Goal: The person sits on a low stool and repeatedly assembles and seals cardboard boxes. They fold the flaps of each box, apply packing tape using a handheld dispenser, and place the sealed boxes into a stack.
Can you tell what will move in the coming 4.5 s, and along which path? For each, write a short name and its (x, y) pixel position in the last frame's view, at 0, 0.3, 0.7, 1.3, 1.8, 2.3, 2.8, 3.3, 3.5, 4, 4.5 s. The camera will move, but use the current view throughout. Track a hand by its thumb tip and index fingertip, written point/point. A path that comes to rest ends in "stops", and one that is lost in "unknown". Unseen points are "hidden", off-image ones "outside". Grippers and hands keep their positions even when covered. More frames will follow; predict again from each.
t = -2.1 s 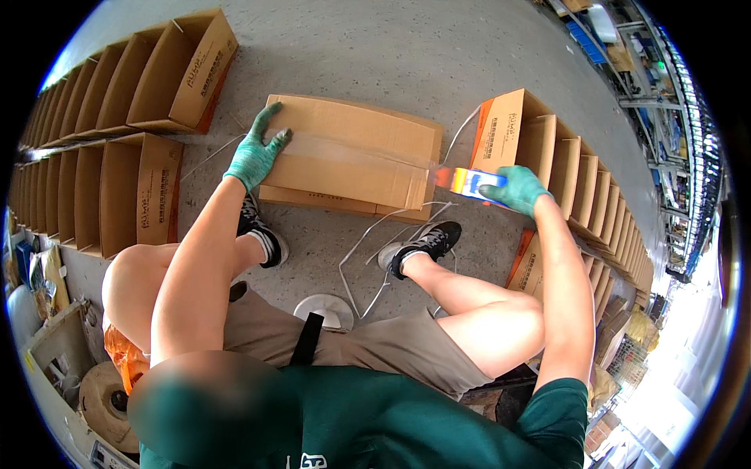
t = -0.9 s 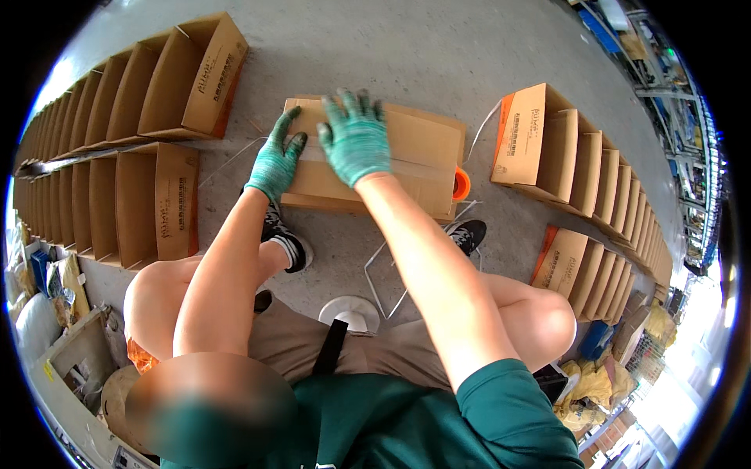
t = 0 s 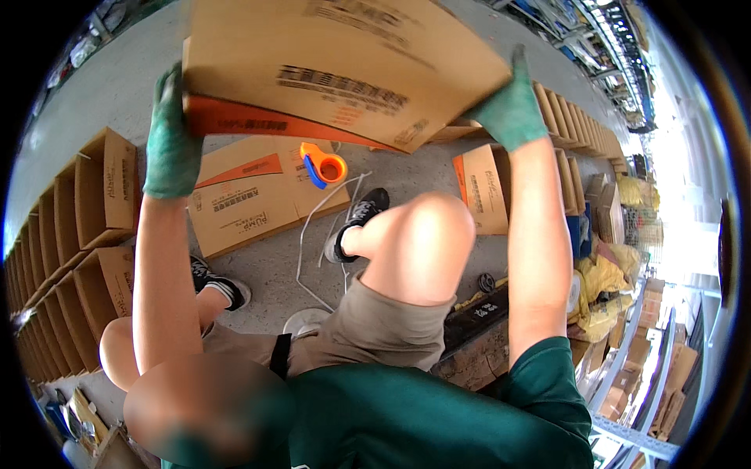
orange and blue tape dispenser: (324, 165) (324, 165) (324, 165) (324, 165) (323, 165) (324, 158) (293, 178) stops
brown cardboard box with orange stripe: (340, 70) (468, 123) (467, 201) (455, 182) stops
brown cardboard box with orange stripe: (268, 190) (268, 190) (268, 190) (268, 190) (258, 187) (232, 177) (204, 169) (209, 188) (211, 193) (220, 175) (226, 176)
left hand: (175, 86)/(192, 67) (368, 66)/(366, 35) (246, 164)/(246, 158) (188, 227)/(185, 220) (201, 221)/(197, 218) (169, 201)/(165, 200) (138, 214)/(131, 202) (128, 198)/(124, 211) (131, 202)/(126, 216) (155, 197)/(150, 199) (202, 233)/(189, 215)
right hand: (495, 61)/(462, 52) (532, 202)/(521, 194) (485, 238)/(487, 239) (415, 152)/(406, 141) (331, 190)/(322, 185) (326, 186)/(323, 175) (286, 121)/(279, 94) (290, 167)/(259, 151) (282, 178)/(262, 171) (294, 153)/(279, 149) (309, 158)/(298, 166)

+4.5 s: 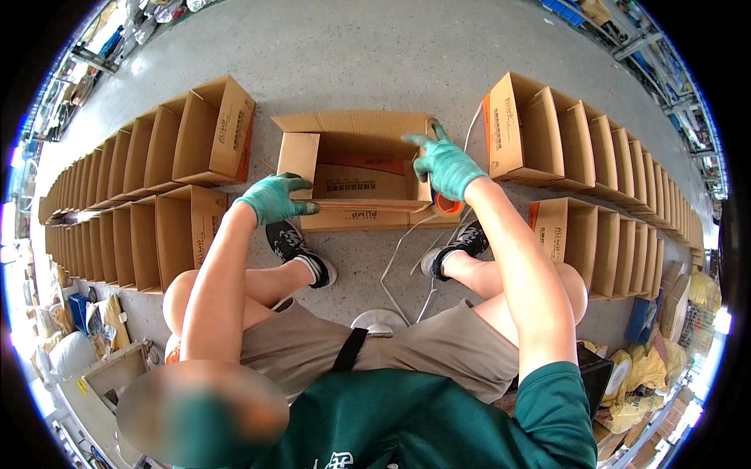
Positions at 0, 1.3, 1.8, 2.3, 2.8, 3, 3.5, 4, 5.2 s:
orange and blue tape dispenser: (447, 203) (447, 203) (447, 203) (447, 203) (445, 183) (441, 173) (429, 111) (359, 156) (357, 159)
brown cardboard box with orange stripe: (356, 162) (352, 161) (358, 170) (358, 173) (360, 169) (352, 171) (354, 171) (353, 173) (348, 176)
left hand: (315, 209)/(304, 186) (316, 176)/(274, 153) (297, 161)/(283, 141) (296, 166)/(281, 148) (296, 166)/(282, 147) (291, 170)/(277, 152) (293, 170)/(283, 152) (296, 167)/(285, 144) (271, 166)/(276, 174)
right hand: (441, 171)/(428, 175) (424, 119)/(429, 115) (415, 159)/(425, 134) (419, 192)/(423, 166) (450, 188)/(453, 184) (431, 193)/(437, 186) (459, 110)/(460, 102) (397, 160)/(397, 146) (377, 161)/(395, 160)

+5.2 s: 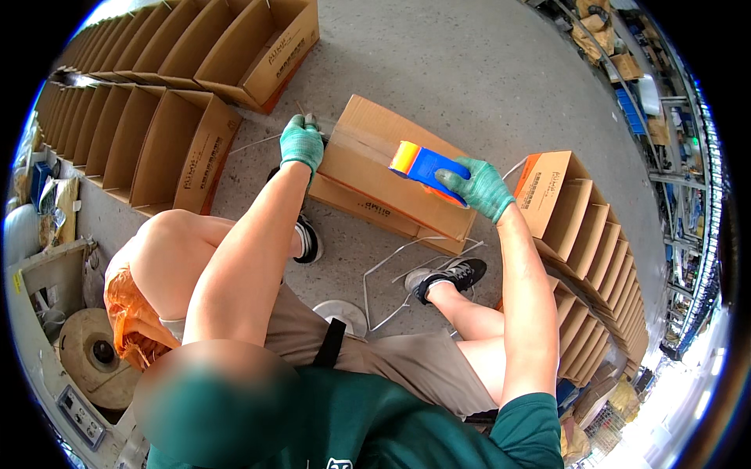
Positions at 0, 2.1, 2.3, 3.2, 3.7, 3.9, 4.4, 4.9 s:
orange and blue tape dispenser: (431, 171) (475, 218) (475, 218) (475, 218) (475, 218) (475, 218) (469, 209) (466, 215)
brown cardboard box with orange stripe: (393, 170) (396, 161) (405, 171) (418, 140) (320, 61) (329, 62) (335, 60) (335, 60)
brown cardboard box with orange stripe: (381, 216) (381, 216) (381, 216) (381, 216) (381, 216) (381, 216) (405, 174) (408, 175)
left hand: (313, 116)/(313, 126) (368, 148)/(351, 105) (363, 143)/(351, 102) (312, 77)/(332, 119) (277, 88)/(277, 95) (283, 98)/(290, 105) (320, 158)/(319, 154) (324, 150)/(315, 142)
right hand: (437, 177)/(447, 180) (426, 130)/(437, 117) (390, 139)/(402, 116) (491, 206)/(499, 169) (478, 175)/(485, 152) (477, 198)/(481, 181) (449, 233)/(455, 210) (450, 232)/(448, 218)

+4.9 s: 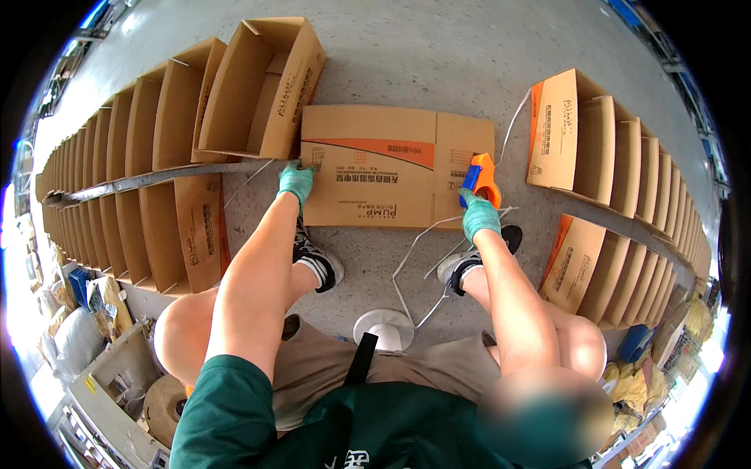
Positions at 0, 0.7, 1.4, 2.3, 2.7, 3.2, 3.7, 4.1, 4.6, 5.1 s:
orange and blue tape dispenser: (480, 183) (488, 198) (488, 248) (488, 248) (488, 248) (488, 248) (488, 248) (488, 248) (496, 195) (429, 237)
brown cardboard box with orange stripe: (397, 166) (379, 169) (401, 262) (404, 237) (408, 221) (391, 215) (393, 210) (399, 208) (398, 203) (392, 202)
left hand: (309, 169)/(299, 162) (262, 182)/(254, 166) (258, 180)/(240, 168) (290, 174)/(281, 171) (327, 226)/(321, 193) (336, 186)/(286, 149) (317, 173)/(300, 146) (325, 179)/(299, 149) stops
right hand: (469, 207)/(464, 190) (468, 210)/(472, 198) (480, 185)/(470, 136) (483, 199)/(470, 153) (457, 200)/(449, 183) (466, 171)/(474, 158) (464, 183)/(482, 151) (495, 176)/(504, 158) (472, 192)/(472, 190) (466, 178)/(461, 150)

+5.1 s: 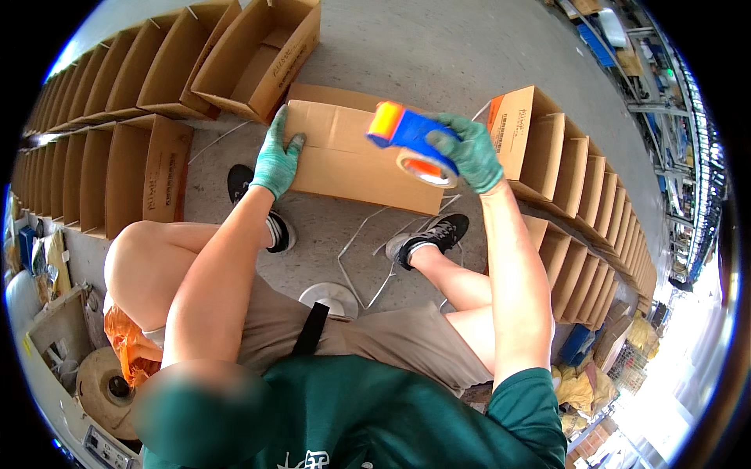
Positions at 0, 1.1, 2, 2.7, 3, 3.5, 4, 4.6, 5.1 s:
orange and blue tape dispenser: (413, 143) (404, 165) (389, 157) (394, 155) (498, 175) (476, 177) (446, 167) (452, 167) (437, 164)
brown cardboard box with orange stripe: (364, 156) (354, 154) (354, 154) (363, 157) (372, 157) (378, 158) (380, 157) (385, 151) (365, 160)
left hand: (302, 136)/(286, 108) (367, 140)/(376, 148) (261, 132)/(269, 133) (309, 135)/(316, 118) (311, 138)/(311, 120) (322, 149)/(308, 120) (399, 161)/(407, 139) (445, 188)/(457, 171) (301, 122)/(271, 113)
right hand: (434, 136)/(429, 121) (420, 169)/(403, 151) (395, 166)/(389, 143) (400, 163)/(391, 144) (499, 187)/(490, 165) (474, 188)/(471, 168) (435, 177)/(437, 177) (422, 160)/(427, 151) (427, 146)/(425, 159)

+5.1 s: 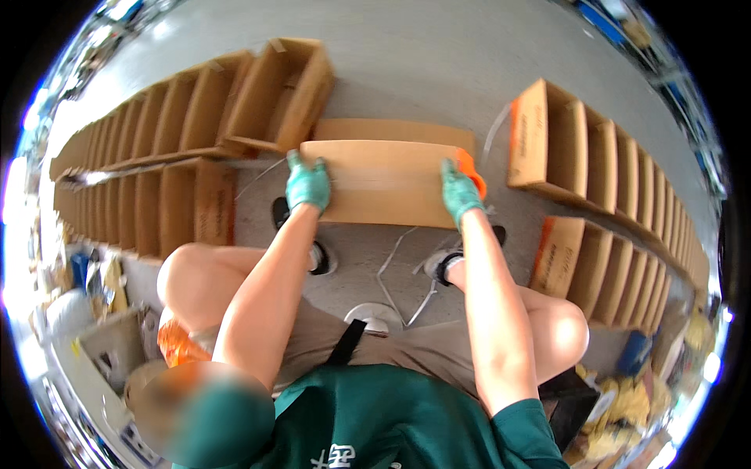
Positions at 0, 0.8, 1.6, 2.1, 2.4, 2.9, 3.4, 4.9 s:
orange and blue tape dispenser: (471, 176) (471, 176) (471, 176) (471, 176) (471, 176) (471, 176) (457, 175) (459, 213)
brown cardboard box with orange stripe: (380, 183) (175, 123) (225, 223) (227, 213) (217, 206) (211, 204) stops
brown cardboard box with orange stripe: (393, 131) (393, 131) (393, 131) (393, 131) (393, 131) (393, 131) (393, 131) (358, 162)
left hand: (322, 156)/(297, 151) (114, 183)/(125, 171) (216, 262)/(211, 263) (281, 233)/(281, 226) (258, 228)/(259, 221) (255, 218)/(260, 210) (296, 188)/(300, 185) (278, 176)/(264, 159)
right hand: (445, 162)/(449, 175) (447, 82)/(448, 4) (499, 138)/(496, 103) (481, 149)/(477, 125) (488, 155)/(484, 134) (473, 176)/(465, 159) (456, 203)/(457, 179) (453, 151)/(444, 111)

